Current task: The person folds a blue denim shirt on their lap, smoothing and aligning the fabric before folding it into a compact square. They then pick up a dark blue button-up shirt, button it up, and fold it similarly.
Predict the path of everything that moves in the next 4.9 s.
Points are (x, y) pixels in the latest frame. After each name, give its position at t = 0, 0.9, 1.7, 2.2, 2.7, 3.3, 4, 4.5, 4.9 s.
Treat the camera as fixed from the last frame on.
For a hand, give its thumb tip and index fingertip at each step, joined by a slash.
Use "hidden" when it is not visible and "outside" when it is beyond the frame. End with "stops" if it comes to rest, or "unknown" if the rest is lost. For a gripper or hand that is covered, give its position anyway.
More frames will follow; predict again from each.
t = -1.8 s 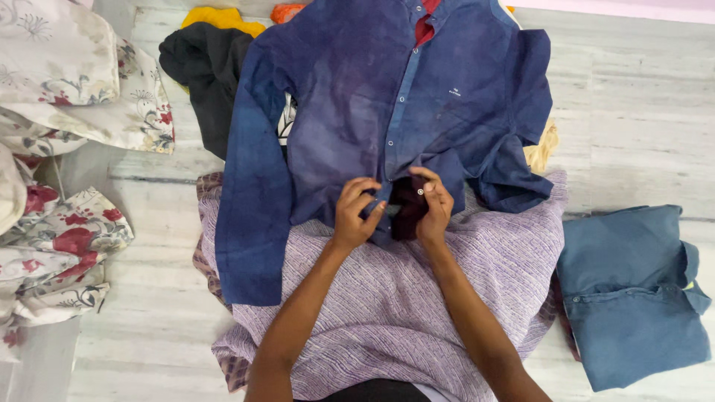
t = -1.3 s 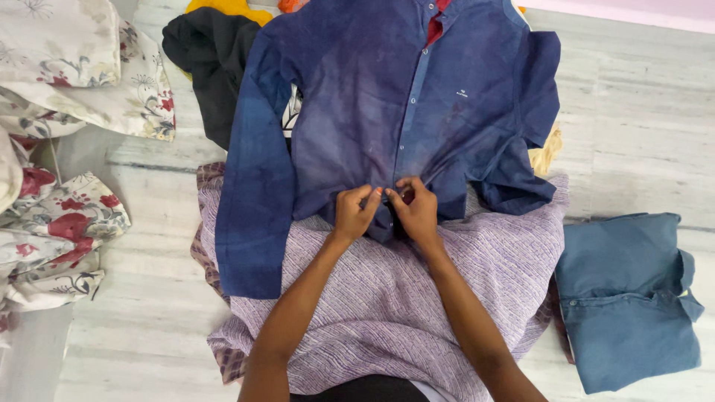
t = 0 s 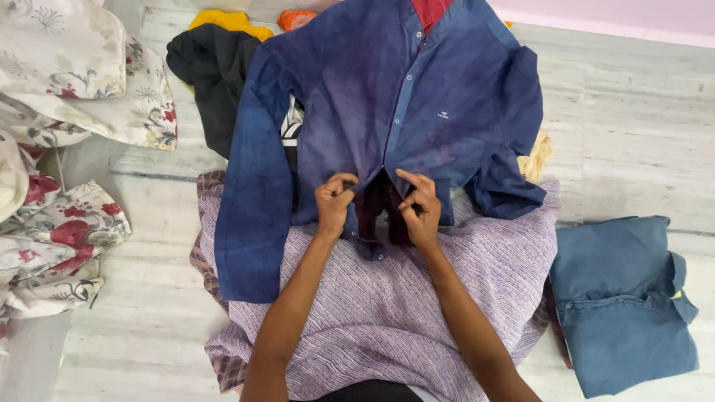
dark blue button-up shirt with red lining: (385, 117) (381, 129) (379, 131) (378, 135) (371, 144) (370, 151) (369, 156) (364, 161) (361, 161)
left hand: (351, 191)/(340, 200) (374, 195)/(373, 191) (368, 190)/(367, 190) (381, 223)/(376, 221) (386, 203)/(369, 199) (387, 215)/(376, 221) (388, 213)/(379, 225) (386, 222)/(380, 233) (353, 197)/(341, 205)
right hand: (403, 203)/(405, 207) (375, 200)/(386, 197) (398, 197)/(397, 206) (387, 190)/(396, 177) (384, 197)/(383, 193) (384, 196)/(392, 209) (388, 200)/(396, 215) (391, 204)/(398, 221) (417, 191)/(418, 210)

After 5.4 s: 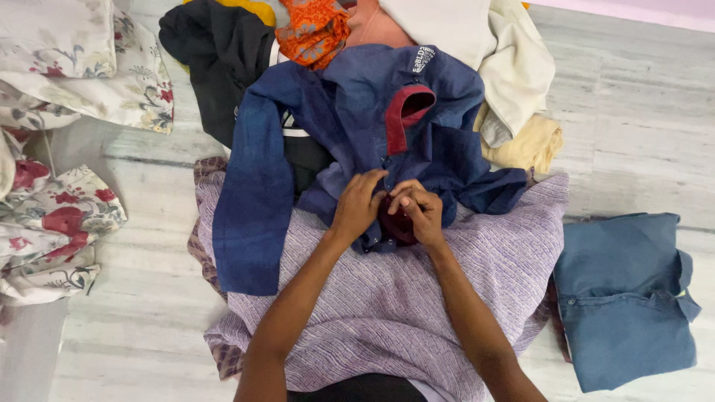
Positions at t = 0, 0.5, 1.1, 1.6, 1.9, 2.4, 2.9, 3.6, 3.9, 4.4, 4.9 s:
dark blue button-up shirt with red lining: (363, 151) (364, 152) (364, 154) (363, 155) (364, 153) (362, 157) (360, 158) (360, 158) (358, 158) (360, 211) (366, 163)
left hand: (383, 194)/(384, 172) (382, 190)/(380, 186) (380, 193)/(381, 189) (388, 196)/(388, 188) (378, 185)/(373, 183) (283, 158)/(292, 157) (315, 173)/(316, 153) (311, 176)/(307, 141) (318, 165)/(320, 153) (329, 296)/(324, 286) unknown
right hand: (402, 198)/(400, 211) (385, 193)/(395, 185) (381, 194)/(396, 197) (396, 190)/(387, 200) (407, 183)/(413, 198) (397, 187)/(408, 192) (398, 194)/(404, 181) (398, 196)/(402, 177) (399, 190)/(404, 182) (468, 309)/(471, 298) (580, 67)/(594, 48)

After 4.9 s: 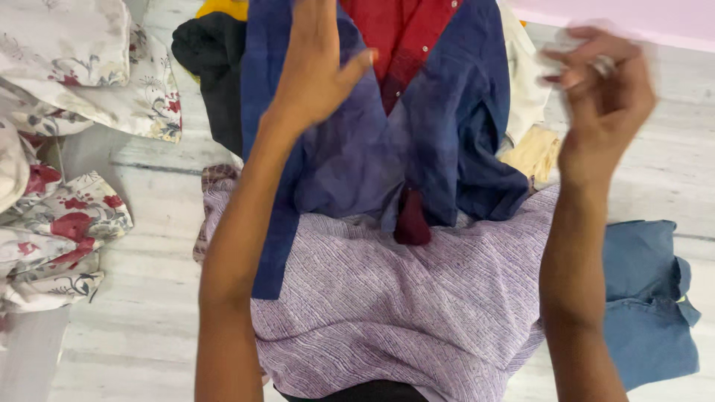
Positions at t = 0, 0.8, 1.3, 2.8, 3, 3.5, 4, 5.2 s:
dark blue button-up shirt with red lining: (366, 169) (374, 119) (369, 123) (365, 122) (366, 122) (367, 128) (369, 135) (366, 134)
right hand: (569, 76)/(583, 59) (445, 143)/(453, 122) (394, 191)/(402, 190) (385, 199)/(380, 197) (386, 195)/(381, 193) (423, 179)/(426, 179) (385, 192)/(386, 186) (387, 193)/(384, 196)

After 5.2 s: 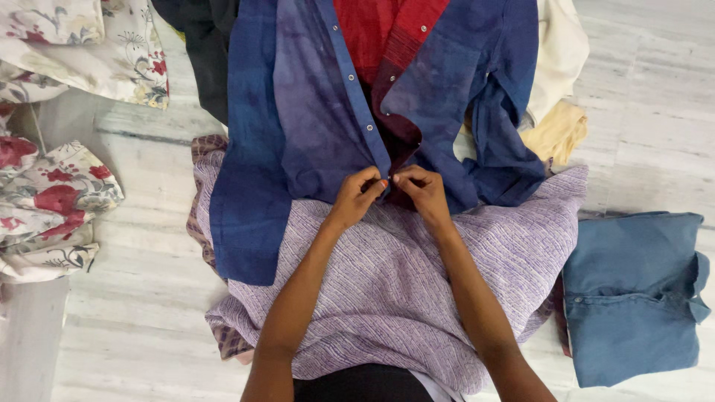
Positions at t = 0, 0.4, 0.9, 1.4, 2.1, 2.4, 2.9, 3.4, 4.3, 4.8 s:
left hand: (386, 181)/(378, 191) (387, 183)/(379, 190) (385, 186)/(376, 192) (388, 189)/(380, 192) (387, 190)/(380, 191) (378, 189)/(370, 188) (370, 159)/(362, 157) (380, 177)/(376, 167) (382, 183)/(378, 181) (384, 176)/(371, 186)
right hand: (397, 177)/(393, 180) (396, 179)/(392, 176) (395, 184)/(392, 182) (397, 185)/(392, 185) (394, 185)/(392, 187) (404, 173)/(400, 173) (398, 164)/(402, 150) (410, 159)/(410, 157) (388, 179)/(387, 171) (387, 185)/(384, 176)

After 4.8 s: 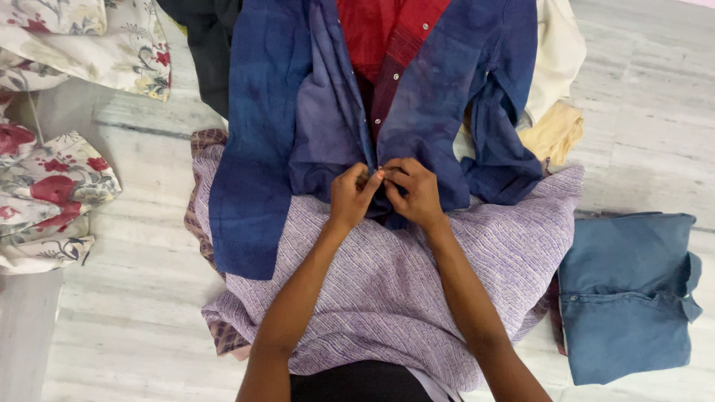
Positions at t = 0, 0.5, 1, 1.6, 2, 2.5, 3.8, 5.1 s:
left hand: (382, 172)/(369, 182) (374, 166)/(364, 182) (381, 174)/(366, 186) (397, 198)/(388, 196) (379, 169)/(377, 163) (382, 168)/(379, 175) (381, 172)/(375, 182) (387, 177)/(385, 174)
right hand: (386, 182)/(383, 172) (382, 183)/(378, 170) (392, 171)/(389, 165) (392, 171)/(410, 178) (385, 175)/(387, 172) (393, 171)/(396, 167) (395, 170)/(391, 168) (394, 176)/(391, 176)

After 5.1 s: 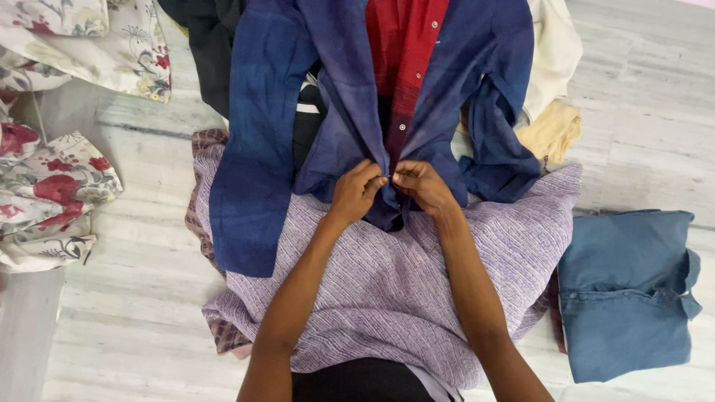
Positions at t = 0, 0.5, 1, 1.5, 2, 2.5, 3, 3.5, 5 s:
left hand: (386, 176)/(384, 173) (384, 176)/(376, 179) (390, 193)/(383, 192) (398, 210)/(388, 208) (379, 162)/(374, 149) (376, 162)/(374, 162) (380, 166)/(376, 167) (384, 169)/(378, 170) (386, 173)/(379, 173)
right hand: (394, 175)/(390, 175) (388, 176)/(379, 164) (403, 157)/(405, 154) (387, 165)/(395, 163) (388, 165)/(389, 154) (387, 165)/(389, 156) (391, 168)/(391, 160) (392, 164)/(392, 162) (386, 167)/(381, 161)

